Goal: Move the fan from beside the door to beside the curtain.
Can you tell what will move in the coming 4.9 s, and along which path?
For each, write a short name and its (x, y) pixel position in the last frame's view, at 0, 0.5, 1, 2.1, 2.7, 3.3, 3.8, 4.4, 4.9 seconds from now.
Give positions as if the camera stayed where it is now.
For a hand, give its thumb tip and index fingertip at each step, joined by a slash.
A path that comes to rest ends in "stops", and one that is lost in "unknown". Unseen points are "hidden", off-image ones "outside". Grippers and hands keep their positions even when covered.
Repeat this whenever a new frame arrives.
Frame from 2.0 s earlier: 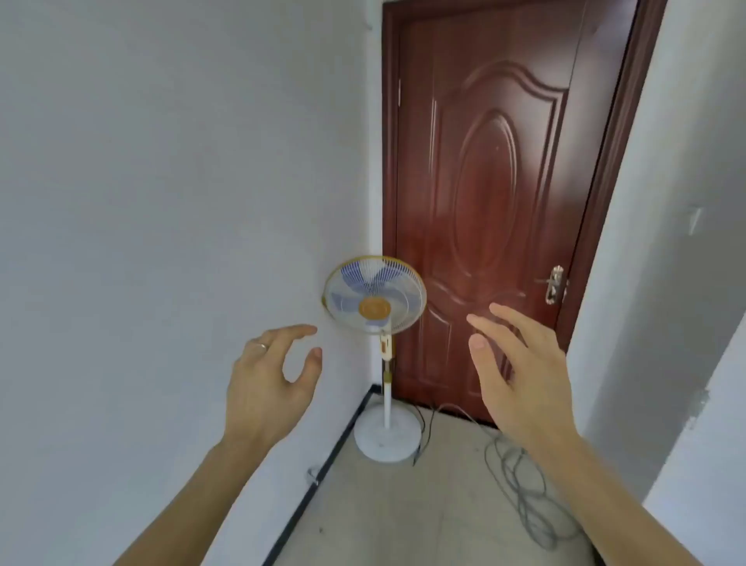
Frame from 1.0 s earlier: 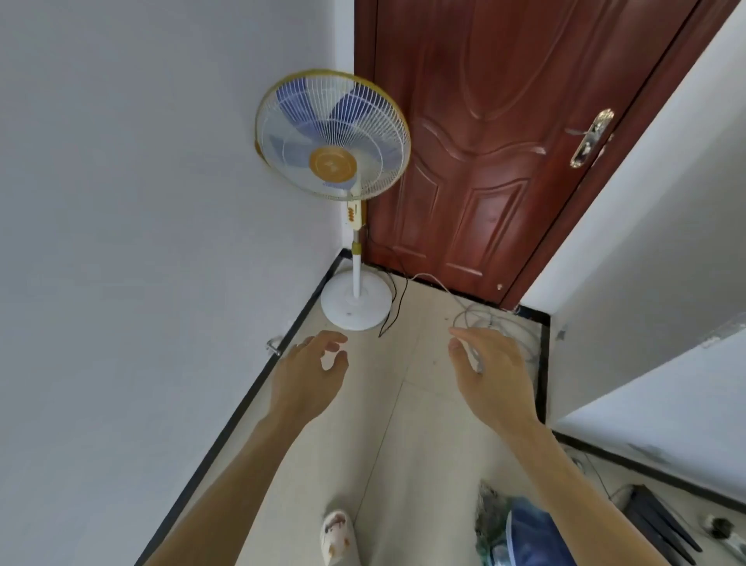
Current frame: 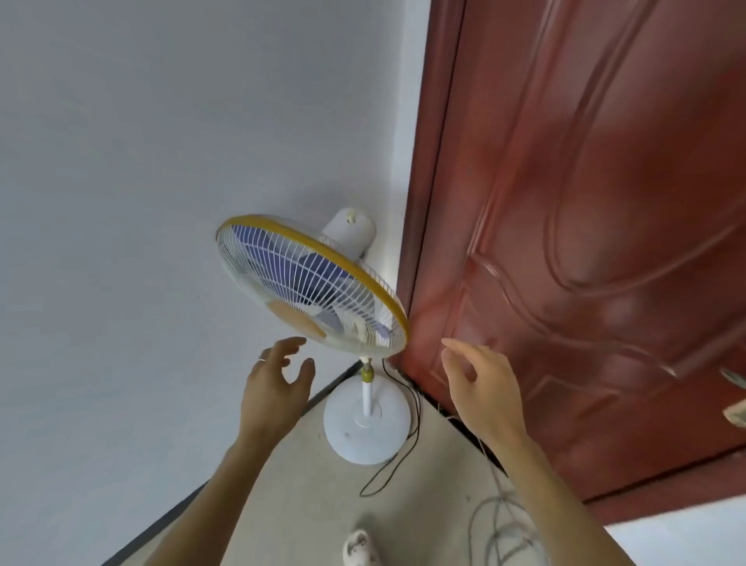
white and yellow pedestal fan with blue blades: (356, 333) (356, 333) (334, 309) (300, 358) (275, 401) (289, 432) (299, 440) (135, 420) outside
black power cord: (406, 449) (406, 449) (406, 449) (406, 449) (406, 449) (406, 449) (363, 413) (301, 460) outside
left hand: (308, 357)/(303, 338) (284, 238)/(253, 245) (337, 233)/(266, 225) (340, 284)/(298, 242) (340, 302)/(318, 314) (313, 323)/(305, 316) (310, 330)/(298, 333) (71, 347)/(57, 373) unknown
right hand: (447, 353)/(440, 339) (405, 242)/(403, 240) (352, 210)/(350, 222) (357, 336)/(338, 317) (335, 348)/(330, 330) (334, 358)/(337, 375) (323, 376)/(317, 392) (209, 418)/(199, 442) outside

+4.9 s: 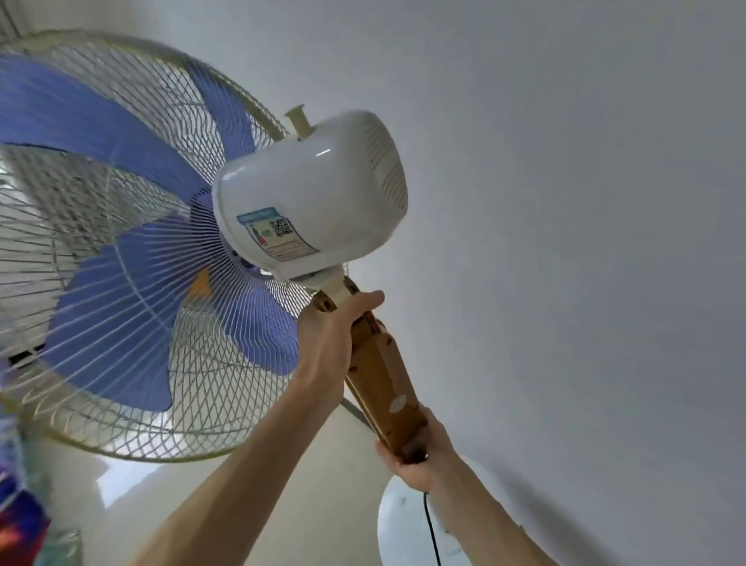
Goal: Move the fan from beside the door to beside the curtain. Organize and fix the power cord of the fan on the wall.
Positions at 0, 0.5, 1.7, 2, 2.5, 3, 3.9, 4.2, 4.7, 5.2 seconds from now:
white and yellow pedestal fan with blue blades: (371, 350) (187, 260) (44, 190) (39, 178) (39, 167) (66, 171) (91, 202) (102, 198) (115, 196) (129, 220)
black power cord: (432, 534) (242, 355) (92, 243) (84, 226) (79, 213) (103, 215) (124, 248) (128, 248) (140, 259) (149, 267)
left hand: (380, 295)/(365, 305) (186, 222)/(181, 232) (45, 176)/(45, 183) (40, 167)/(40, 171) (41, 160)/(45, 167) (68, 166)/(65, 170) (102, 200)/(94, 201) (114, 199)/(107, 195) (124, 208)/(118, 212) (139, 233)/(142, 233)
right hand: (409, 401)/(392, 421) (253, 322)/(253, 341) (116, 240)/(116, 252) (106, 226)/(105, 235) (97, 212)/(99, 221) (109, 215)/(106, 221) (127, 239)/(126, 246) (138, 236)/(134, 241) (148, 243)/(150, 250) (152, 269)/(158, 264)

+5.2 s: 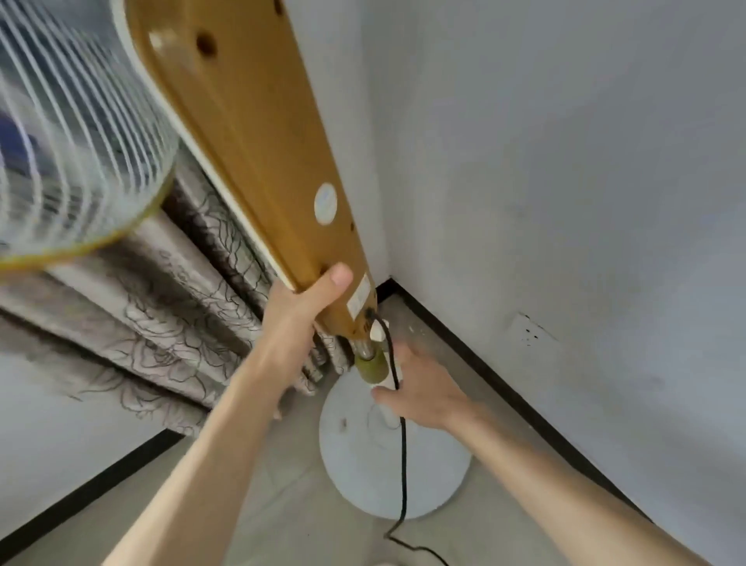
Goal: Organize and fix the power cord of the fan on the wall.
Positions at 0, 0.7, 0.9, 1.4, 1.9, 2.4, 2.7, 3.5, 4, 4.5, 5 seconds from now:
white and yellow pedestal fan with blue blades: (280, 169) (298, 221) (282, 208) (295, 174) (293, 202) (316, 239) stops
black power cord: (404, 467) (409, 418) (394, 395) (398, 362) (488, 373) (506, 342) (532, 286) (508, 224) (500, 239) (507, 223) (510, 226)
left hand: (351, 271)/(340, 236) (351, 269)/(332, 216) (324, 231)/(304, 199) (332, 207)/(304, 183) (345, 249)/(293, 251) (464, 331)/(472, 305) (465, 267)/(453, 262) (480, 215)/(482, 214) (454, 212)/(449, 215) (456, 223)/(454, 196) (491, 215)/(483, 213)
right hand: (373, 389)/(378, 341) (343, 342)/(361, 319) (326, 333)/(343, 308) (329, 315)/(342, 292) (437, 322)/(452, 332) (495, 349)/(513, 365) (532, 302)/(545, 330) (530, 218)/(525, 215) (506, 256)/(508, 261) (536, 228)/(524, 241) (543, 231)/(543, 242)

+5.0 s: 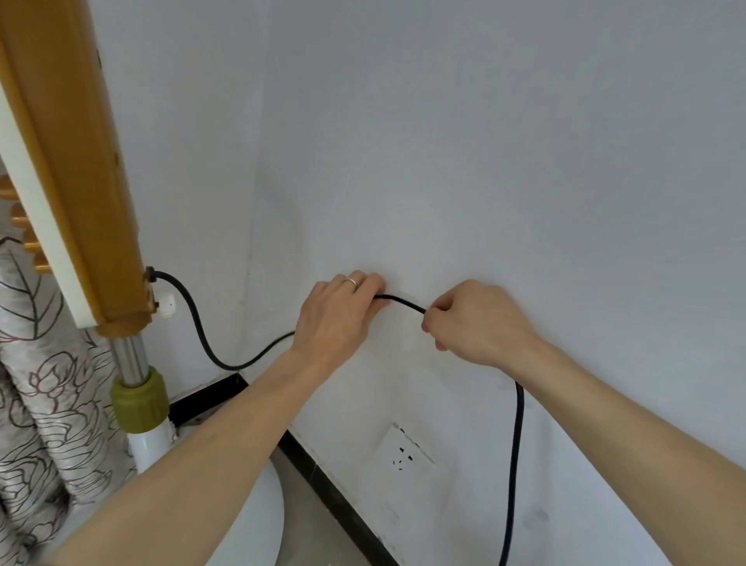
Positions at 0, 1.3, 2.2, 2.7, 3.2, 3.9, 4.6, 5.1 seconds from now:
black power cord: (410, 305) (448, 349) (497, 396) (524, 410) (532, 394) (537, 413) (518, 408) (503, 407)
left hand: (383, 296)/(373, 293) (370, 309)/(371, 284) (477, 375)/(479, 368) (495, 362)/(471, 360) (481, 362)/(464, 362) (463, 355)/(458, 361) (542, 501)/(548, 494) (497, 471)/(533, 487)
right hand: (442, 317)/(439, 332) (443, 398)/(443, 390) (501, 419)/(487, 447) (555, 452)/(548, 464) (603, 409)/(588, 409) (575, 505)/(555, 512) outside outside

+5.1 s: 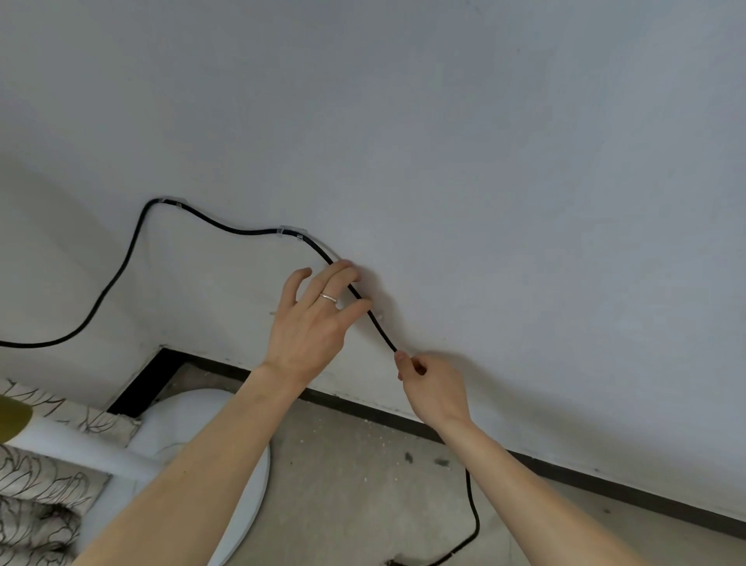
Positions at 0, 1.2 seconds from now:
left hand: (326, 302)/(359, 298) (352, 387)/(344, 352)
right hand: (402, 350)/(403, 383) (387, 354)/(377, 362)

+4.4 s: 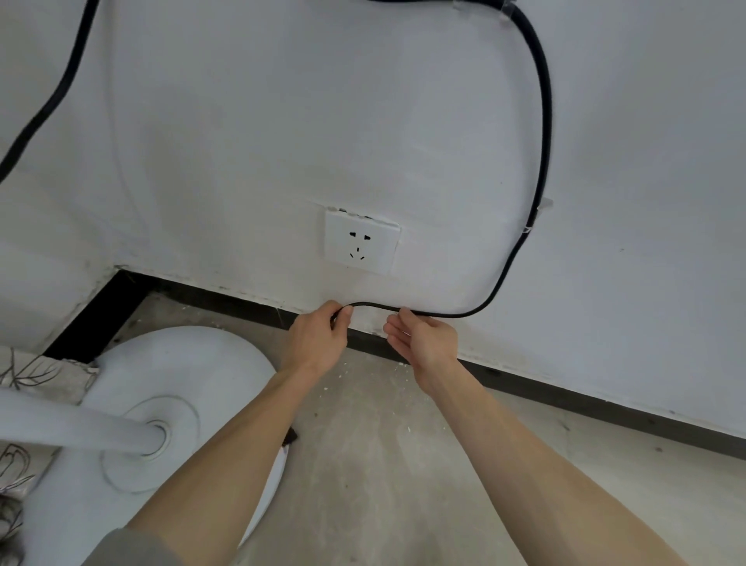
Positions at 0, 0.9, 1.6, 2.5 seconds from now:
black power cord: (547, 99) (552, 112) (549, 115) (523, 93)
left hand: (345, 306)/(344, 318) (348, 317)/(346, 337) (307, 287)/(298, 282) (240, 340)/(242, 334)
right hand: (400, 310)/(393, 317) (399, 311)/(391, 319) (388, 307)/(385, 316) (434, 308)/(422, 319)

